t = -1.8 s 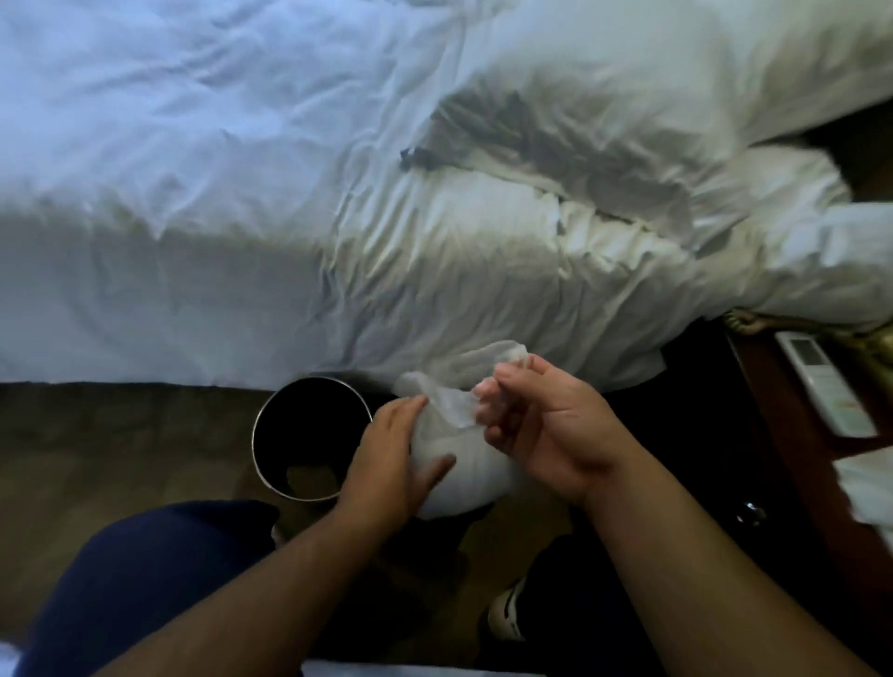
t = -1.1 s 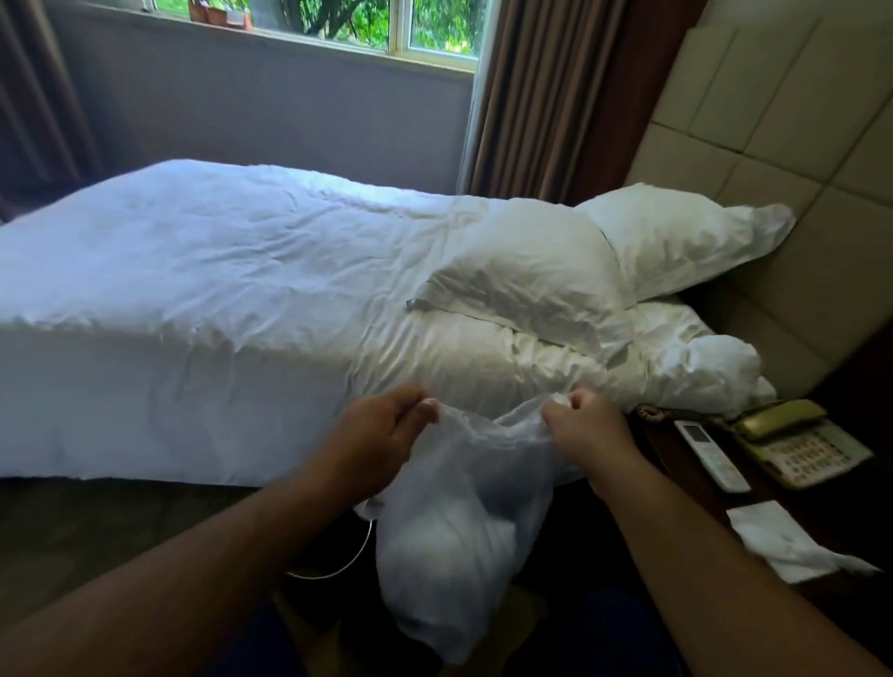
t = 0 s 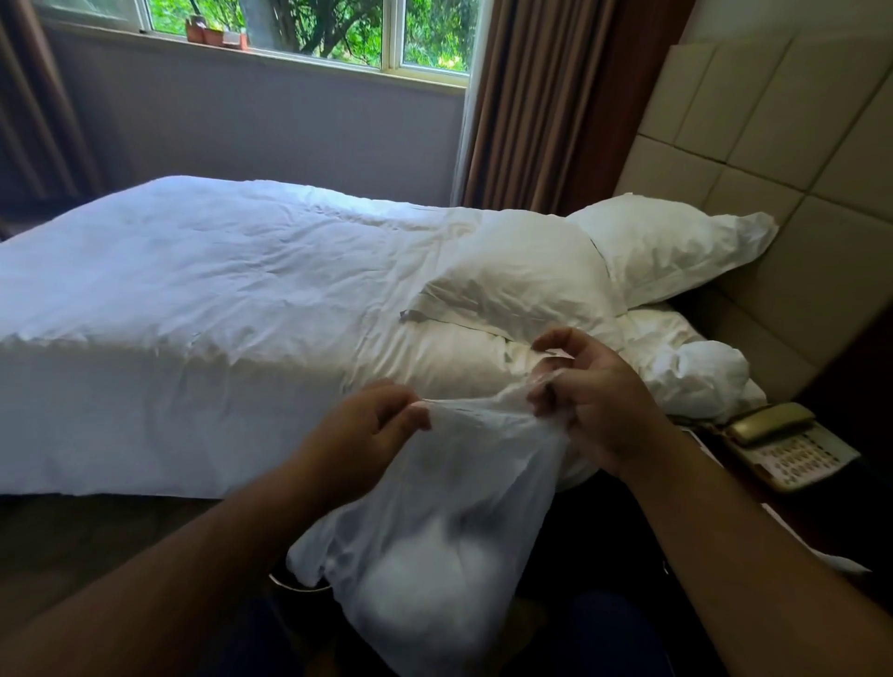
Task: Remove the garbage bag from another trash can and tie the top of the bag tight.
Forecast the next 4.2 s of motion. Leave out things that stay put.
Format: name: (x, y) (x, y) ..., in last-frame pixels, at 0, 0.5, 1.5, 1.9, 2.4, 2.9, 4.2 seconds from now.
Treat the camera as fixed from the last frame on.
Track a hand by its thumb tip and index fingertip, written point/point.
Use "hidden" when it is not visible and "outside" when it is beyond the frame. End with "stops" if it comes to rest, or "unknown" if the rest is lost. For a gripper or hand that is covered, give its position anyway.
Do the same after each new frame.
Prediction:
translucent white garbage bag: (440, 530) (375, 525) (469, 487) (494, 472) (463, 485) (423, 473) (423, 478)
left hand: (431, 408)/(425, 433) (438, 398)/(433, 390) (425, 414)/(414, 427) (423, 433)/(417, 454) (387, 382)/(390, 404) (297, 371)/(314, 357) (341, 375)/(372, 381)
right hand: (538, 395)/(533, 353) (447, 437)/(469, 441) (553, 374)/(544, 361) (558, 373)/(553, 361) (523, 396)/(535, 388) (526, 363)/(530, 367) (550, 387)/(532, 395)

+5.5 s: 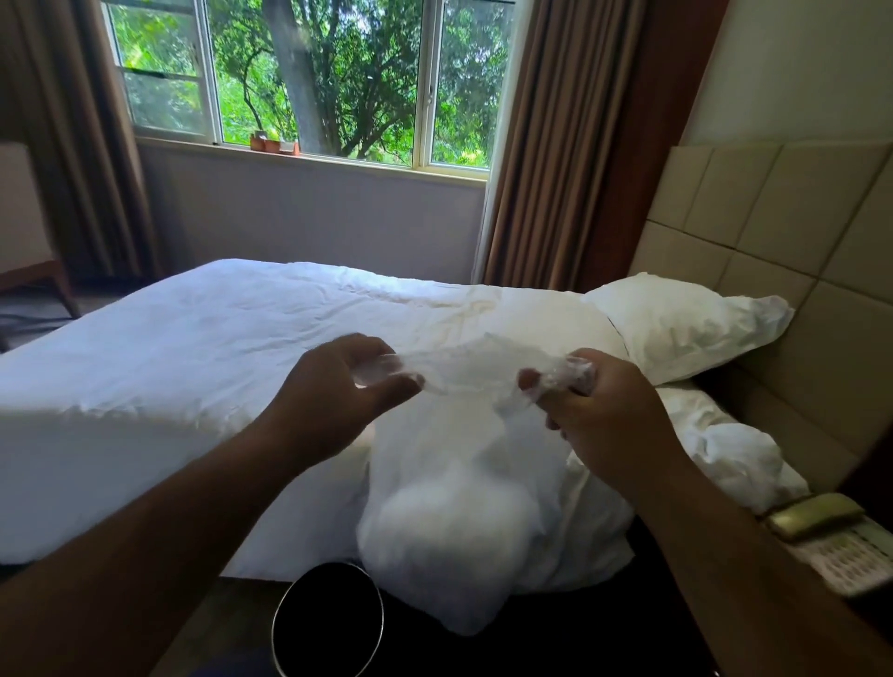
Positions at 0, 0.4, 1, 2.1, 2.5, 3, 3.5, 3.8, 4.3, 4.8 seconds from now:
translucent white garbage bag: (455, 496) (438, 547) (462, 576) (454, 570) (431, 571) (426, 579) (412, 624) (415, 594) (436, 639) (441, 628)
left hand: (419, 377)/(395, 383) (426, 413)/(412, 438) (449, 454)/(446, 476) (444, 523)/(433, 492) (421, 472)/(399, 509) (422, 466)/(407, 492) (418, 459)/(439, 482) (399, 434)/(412, 481) (458, 570)/(462, 522) (462, 519)/(461, 534)
right hand: (521, 368)/(542, 392) (526, 408)/(542, 446) (504, 456)/(493, 463) (459, 424)/(447, 433) (451, 501)/(472, 445) (458, 485)/(459, 469) (419, 514)/(448, 493) (440, 487)/(455, 473) (440, 419)/(427, 461) (423, 518)/(423, 501)

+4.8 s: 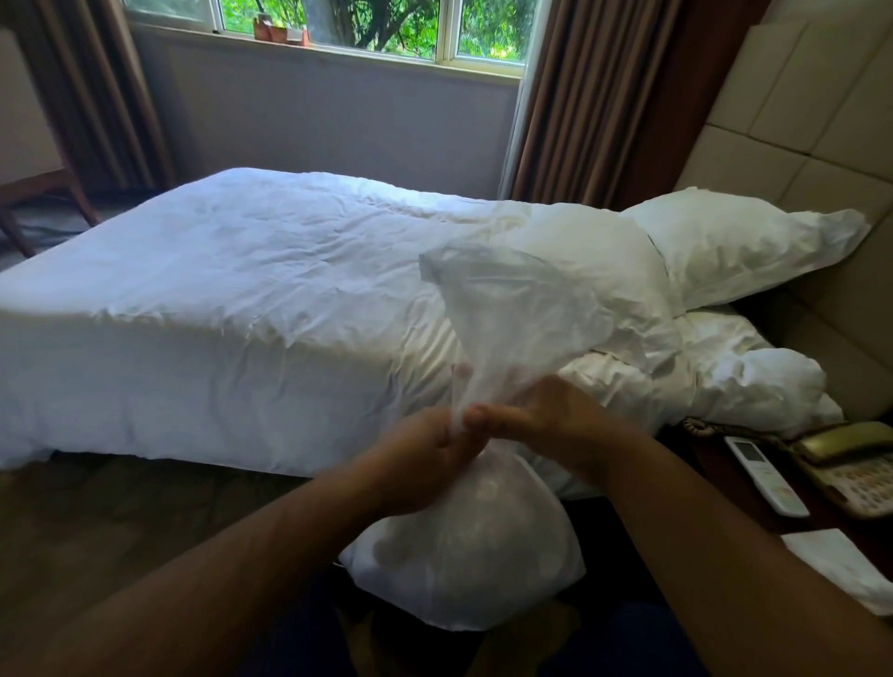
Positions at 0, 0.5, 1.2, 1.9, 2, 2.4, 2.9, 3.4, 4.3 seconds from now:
translucent white garbage bag: (472, 519) (451, 540) (454, 533) (460, 512) (464, 521) (456, 486) (441, 507) (438, 487) (474, 517)
left hand: (495, 421)/(491, 437) (498, 470)/(506, 443) (466, 465)/(461, 480) (481, 445)/(464, 457) (486, 459)/(459, 465) (456, 428)/(481, 400) (466, 431)/(465, 426) (452, 403)/(450, 387) (502, 444)/(487, 449)
right hand: (457, 414)/(453, 402) (451, 383)/(451, 392) (508, 423)/(521, 459) (512, 457)/(504, 385) (516, 453)/(511, 423) (528, 418)/(525, 414) (520, 433)/(514, 439) (537, 428)/(533, 426) (544, 392)/(530, 438)

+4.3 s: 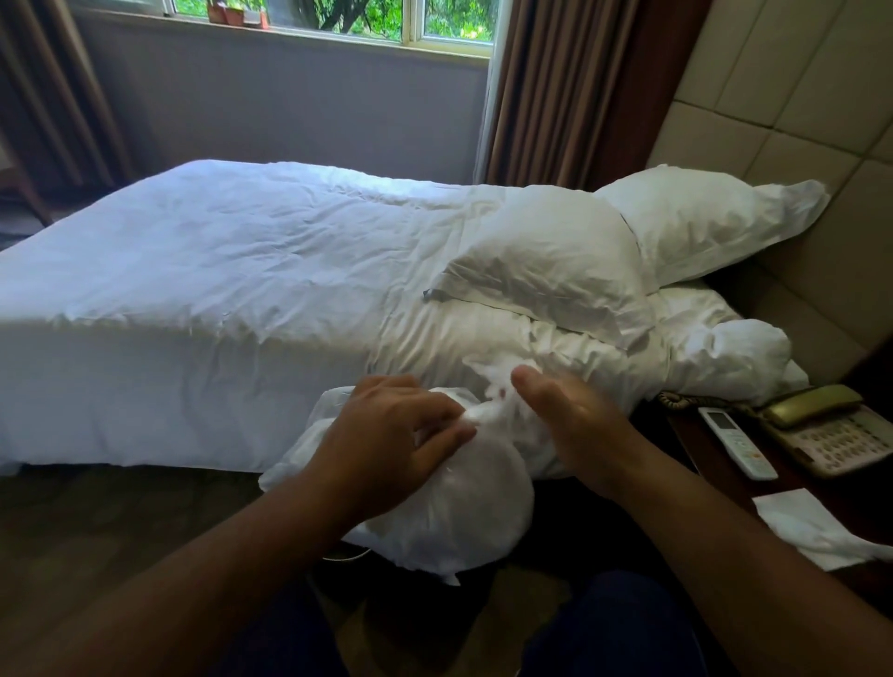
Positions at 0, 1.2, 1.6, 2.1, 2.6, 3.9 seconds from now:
translucent white garbage bag: (446, 500) (418, 493) (420, 490) (430, 500) (422, 517) (420, 504)
left hand: (472, 425)/(459, 431) (435, 386)/(433, 392) (439, 391)/(451, 370) (453, 405)/(447, 415) (457, 412)/(466, 393) (471, 409)/(467, 417)
right hand: (510, 371)/(502, 418) (477, 425)/(508, 439) (502, 440)/(465, 443) (515, 380)/(494, 414) (490, 429)/(514, 427) (501, 363)/(477, 396)

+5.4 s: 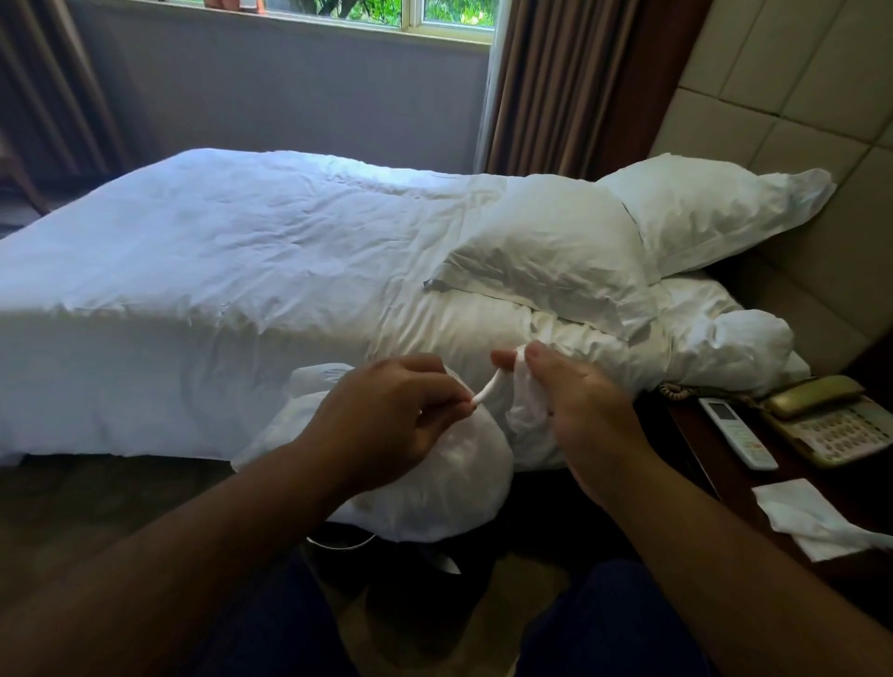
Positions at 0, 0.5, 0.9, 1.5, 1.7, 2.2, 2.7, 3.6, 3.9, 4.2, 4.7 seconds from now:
translucent white garbage bag: (426, 489) (414, 475) (401, 469) (408, 495) (407, 476) (397, 498) (403, 498) (388, 503) (394, 503) (381, 480) (411, 532)
left hand: (474, 405)/(473, 405) (458, 392)/(458, 396) (440, 374)/(442, 376) (461, 411)/(463, 413) (451, 391)/(448, 393) (453, 422)/(450, 420) (457, 425)/(452, 426) (425, 432)/(436, 429) (424, 428)/(428, 424) (401, 414)/(399, 406) (429, 456)/(424, 458)
right hand: (527, 344)/(493, 359) (499, 429)/(513, 439) (502, 445)/(542, 459) (509, 391)/(511, 396) (507, 433)/(533, 462) (526, 379)/(490, 410) (530, 409)/(519, 399) (529, 363)/(504, 371) (531, 406)/(531, 410) (506, 423)/(513, 436) (522, 345)/(493, 365)

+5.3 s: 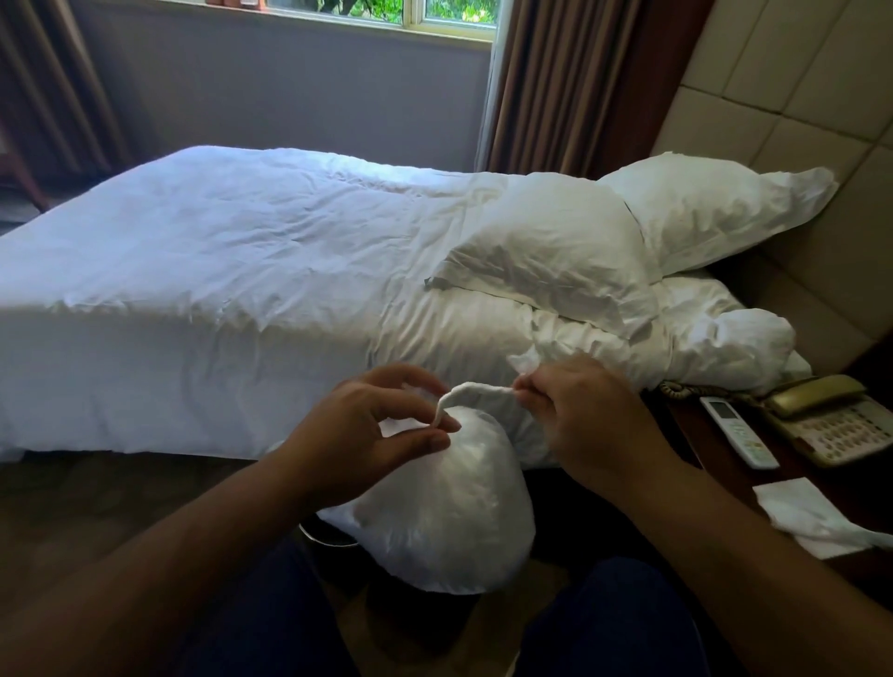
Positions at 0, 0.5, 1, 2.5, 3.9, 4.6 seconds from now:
translucent white garbage bag: (444, 505) (436, 510) (437, 475) (455, 471) stops
left hand: (451, 437)/(457, 423) (435, 392)/(451, 375) (424, 392)/(434, 388) (436, 397)/(446, 369) (457, 395)/(467, 400) (472, 413)/(462, 418)
right hand: (517, 389)/(516, 393) (476, 411)/(479, 426) (467, 394)/(474, 431) (469, 407)/(459, 390) (468, 404)/(474, 405) (463, 405)/(463, 409)

